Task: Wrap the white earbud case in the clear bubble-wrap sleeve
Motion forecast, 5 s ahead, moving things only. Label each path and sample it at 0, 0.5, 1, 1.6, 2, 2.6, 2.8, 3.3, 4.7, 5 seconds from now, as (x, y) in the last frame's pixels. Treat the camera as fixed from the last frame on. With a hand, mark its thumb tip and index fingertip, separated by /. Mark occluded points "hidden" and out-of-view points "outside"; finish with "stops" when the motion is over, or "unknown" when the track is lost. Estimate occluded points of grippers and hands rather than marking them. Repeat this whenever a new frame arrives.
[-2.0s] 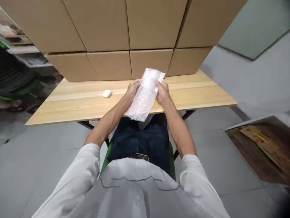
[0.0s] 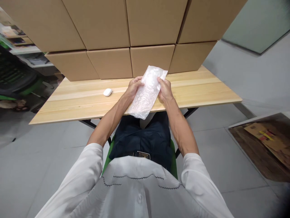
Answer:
clear bubble-wrap sleeve: (148, 92) (148, 92) (147, 92) (147, 91) (147, 91) (150, 88) (149, 88) (174, 63) (159, 91) (157, 88)
left hand: (145, 85)/(144, 79) (144, 84)/(144, 79) (146, 78)/(146, 82) (148, 79)/(146, 80) (147, 78)/(146, 80) (147, 83)/(145, 81) (146, 83)/(143, 80) (138, 69)/(140, 76) (141, 91)/(141, 89) (137, 84)/(135, 83)
right hand: (157, 75)/(155, 78) (157, 75)/(155, 78) (156, 75)/(155, 78) (152, 78)/(152, 80) (153, 79)/(152, 81) (157, 75)/(154, 79) (158, 74)/(154, 77) (182, 60)/(174, 67) (159, 95)/(157, 97) (158, 96)/(156, 97)

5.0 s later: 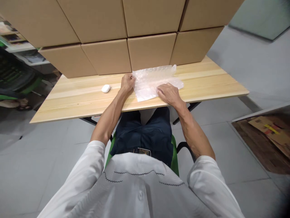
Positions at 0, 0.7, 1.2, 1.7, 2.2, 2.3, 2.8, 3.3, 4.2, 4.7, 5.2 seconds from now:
left hand: (136, 79)/(134, 78) (144, 88)/(145, 87) (147, 81)/(142, 84) (145, 76)/(141, 80) (141, 73)/(139, 79) (141, 73)/(139, 79) (140, 71)/(138, 79) unknown
right hand: (158, 91)/(157, 92) (158, 90)/(155, 89) (160, 79)/(158, 81) (162, 79)/(163, 80) (172, 75)/(172, 79) (173, 75)/(173, 79) (169, 80)/(169, 74) (141, 99)/(137, 92) (142, 94)/(140, 89) (147, 88)/(148, 88) (151, 89)/(150, 90)

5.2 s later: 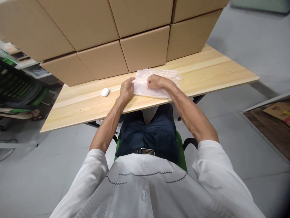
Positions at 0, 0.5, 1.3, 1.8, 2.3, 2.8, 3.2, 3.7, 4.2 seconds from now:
left hand: (131, 84)/(135, 78) (133, 83)/(135, 76) (137, 83)/(133, 73) (136, 80)/(134, 75) (144, 90)/(142, 81) (143, 92)/(144, 85) (145, 95)/(146, 87) (149, 94)/(151, 87) (150, 95)/(152, 89)
right hand: (150, 87)/(148, 88) (152, 83)/(150, 85) (139, 92)/(138, 87) (139, 99)/(140, 88) (139, 99)/(139, 89) (149, 98)/(150, 87) (159, 92)/(161, 89) (151, 77)/(154, 76) (151, 81)/(153, 80)

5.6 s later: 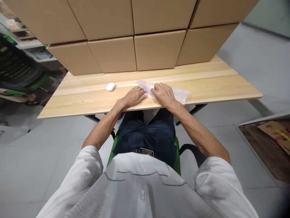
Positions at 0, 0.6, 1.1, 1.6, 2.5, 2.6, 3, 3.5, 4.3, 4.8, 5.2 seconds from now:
left hand: (147, 95)/(147, 95) (145, 95)/(144, 97) (144, 95)/(142, 97) (137, 93)/(138, 87) (152, 87)/(153, 81) (153, 87)/(153, 81) (154, 90)/(152, 81) (150, 92)/(150, 81) (154, 94)/(149, 80) (156, 94)/(150, 80) (156, 94)/(149, 80)
right hand: (154, 92)/(152, 93) (154, 95)/(152, 97) (154, 96)/(150, 97) (152, 97)/(150, 98) (150, 99)/(149, 98) (150, 99)/(149, 98) (155, 104)/(153, 99) (145, 95)/(147, 87) (155, 93)/(163, 86) (164, 94)/(171, 87) (166, 95)/(175, 88)

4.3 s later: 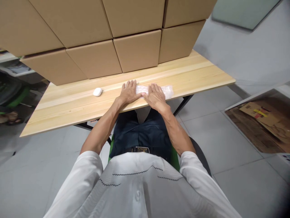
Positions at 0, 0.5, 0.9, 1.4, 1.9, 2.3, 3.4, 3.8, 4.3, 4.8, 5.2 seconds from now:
left hand: (142, 93)/(135, 81) (144, 93)/(136, 81) (144, 94)/(136, 81) (144, 94)/(136, 82) (139, 94)/(135, 82) (142, 94)/(137, 82) (143, 95)/(140, 83) stops
right hand: (142, 92)/(149, 85) (151, 92)/(157, 85) (153, 93)/(161, 86) (156, 89)/(161, 83) (135, 92)/(142, 86) (143, 93)/(150, 86) (147, 97)/(150, 87) stops

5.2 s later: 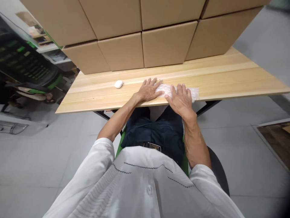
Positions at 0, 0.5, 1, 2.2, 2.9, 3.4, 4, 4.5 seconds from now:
left hand: (162, 93)/(161, 81) (158, 81)/(159, 79) (131, 60)/(137, 76) (155, 89)/(154, 79) (151, 81)/(149, 86) (147, 87)/(149, 80) (148, 91)/(146, 80) (124, 88)/(123, 83)

